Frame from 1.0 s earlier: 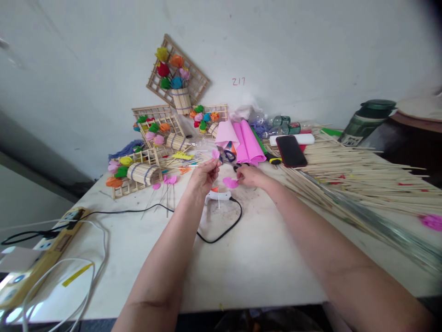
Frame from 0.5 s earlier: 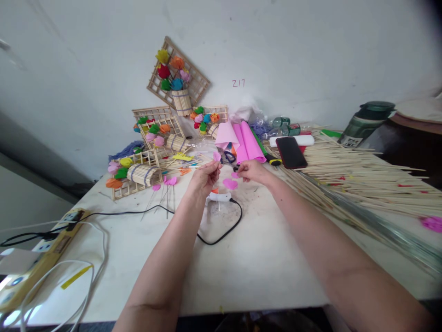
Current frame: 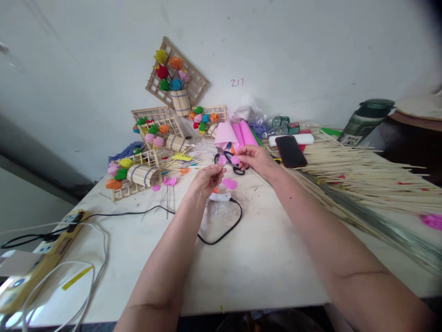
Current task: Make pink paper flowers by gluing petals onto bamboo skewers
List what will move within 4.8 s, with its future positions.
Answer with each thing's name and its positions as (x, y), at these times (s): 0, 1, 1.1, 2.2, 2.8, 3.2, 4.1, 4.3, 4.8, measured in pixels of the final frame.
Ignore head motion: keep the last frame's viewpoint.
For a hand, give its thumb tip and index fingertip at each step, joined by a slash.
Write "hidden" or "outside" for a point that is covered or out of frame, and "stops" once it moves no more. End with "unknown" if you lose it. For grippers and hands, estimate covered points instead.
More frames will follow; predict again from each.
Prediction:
right hand: (237, 159)/(236, 156) (232, 159)/(232, 159) (232, 159)/(232, 159) (230, 157)/(229, 163) (229, 160)/(233, 165) (228, 164)/(232, 168) (229, 156)/(230, 162) (227, 157)/(227, 163) (226, 158)/(231, 162)

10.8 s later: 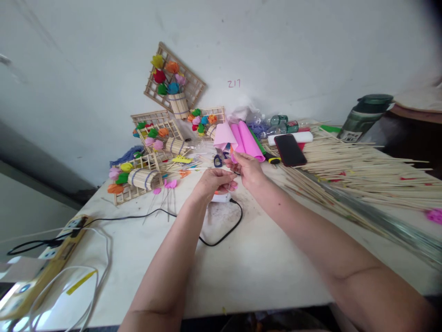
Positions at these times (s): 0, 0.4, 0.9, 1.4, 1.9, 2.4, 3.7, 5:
pink petal on a thin stem: (231, 160) (230, 155) (180, 160) (178, 170) (177, 182) stops
left hand: (238, 176)/(235, 179) (236, 176)/(234, 181) (182, 175)/(180, 178) (188, 171)/(187, 176) (207, 170)/(205, 178) (216, 173)/(213, 180) (221, 174)/(218, 182) (224, 174)/(220, 182)
right hand: (233, 151)/(232, 155) (237, 149)/(233, 156) (240, 154)/(238, 155) (256, 144)/(256, 150) (257, 158)/(256, 158) unknown

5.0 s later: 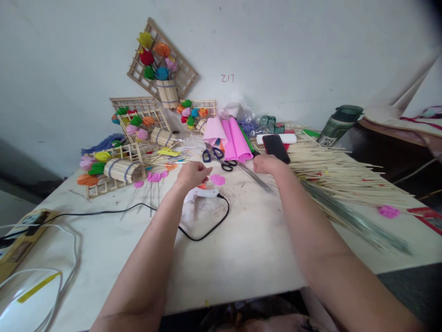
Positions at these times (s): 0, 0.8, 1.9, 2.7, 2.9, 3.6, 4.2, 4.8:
pink paper petal: hidden hidden hidden hidden hidden hidden (222, 166) (222, 156)
thin stem stick: (253, 166) (221, 167) (222, 163) (205, 168) (202, 167) (203, 168) (211, 169) (221, 171)
left hand: (213, 169)/(208, 177) (230, 171)/(227, 178) (227, 170)/(224, 171) (214, 162)/(211, 164) (211, 160)/(207, 162) (212, 160)/(208, 163) (217, 167)/(214, 168) (228, 173)/(225, 174)
right hand: (259, 170)/(257, 171) (223, 165)/(222, 164) (223, 153)/(222, 156) (225, 178)/(219, 176) (225, 176)/(220, 176) (224, 177)/(224, 178) (222, 167)/(221, 168) (225, 157)/(224, 156)

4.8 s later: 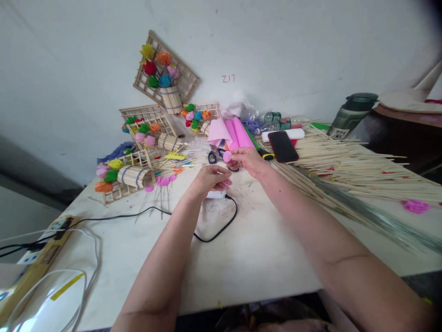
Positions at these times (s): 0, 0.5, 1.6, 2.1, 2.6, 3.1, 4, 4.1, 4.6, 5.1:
pink paper petal: (227, 157) (228, 155) (225, 157) (224, 157) (225, 158) (192, 142) (167, 164) (181, 164) (199, 171) (206, 177)
thin stem stick: (227, 172) (228, 171) (225, 171) (224, 170) (225, 170) (194, 161) (173, 182) (185, 180) (200, 187) (205, 191)
white hot glue gun: (213, 195) (213, 195) (213, 195) (213, 195) (213, 195) (213, 195) (224, 184) (233, 181) (239, 189) (235, 191)
left hand: (234, 174)/(231, 175) (234, 175)/(231, 176) (231, 166)/(225, 165) (229, 163)/(226, 168) (229, 164)/(227, 168) (200, 149)/(199, 152) (176, 171)/(175, 171) (187, 172)/(187, 171) (203, 178)/(204, 178) (210, 183)/(209, 184)
right hand: (230, 158)/(229, 157) (227, 155)/(230, 157) (223, 157)/(227, 159) (222, 156)/(226, 160) (222, 155)/(226, 159) (216, 161)/(216, 166) (225, 186)/(226, 176) (229, 187)/(228, 178) (230, 190)/(232, 196) (233, 188)/(231, 197)

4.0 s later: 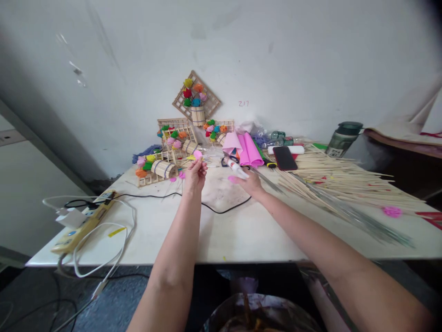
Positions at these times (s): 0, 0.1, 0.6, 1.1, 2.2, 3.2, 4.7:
pink paper petal: (198, 155) (207, 156) (217, 164) (221, 169) (221, 171) (205, 163) (218, 166)
thin stem stick: (200, 168) (207, 168) (217, 176) (220, 180) (220, 182) (206, 174) (218, 177)
white hot glue gun: (236, 169) (242, 166) (246, 168) (243, 171) (241, 172) (223, 191) (228, 192)
left hand: (203, 160)/(202, 161) (210, 161)/(209, 162) (220, 169)/(219, 170) (224, 174)/(223, 176) (224, 175)/(224, 177) (209, 168)/(208, 169) (221, 171)/(220, 172)
right hand: (235, 178)/(236, 172) (238, 178)/(238, 173) (239, 178)/(240, 184) (241, 176)/(239, 186) (240, 178)/(241, 188) (228, 197)/(228, 189) (263, 173)/(265, 172)

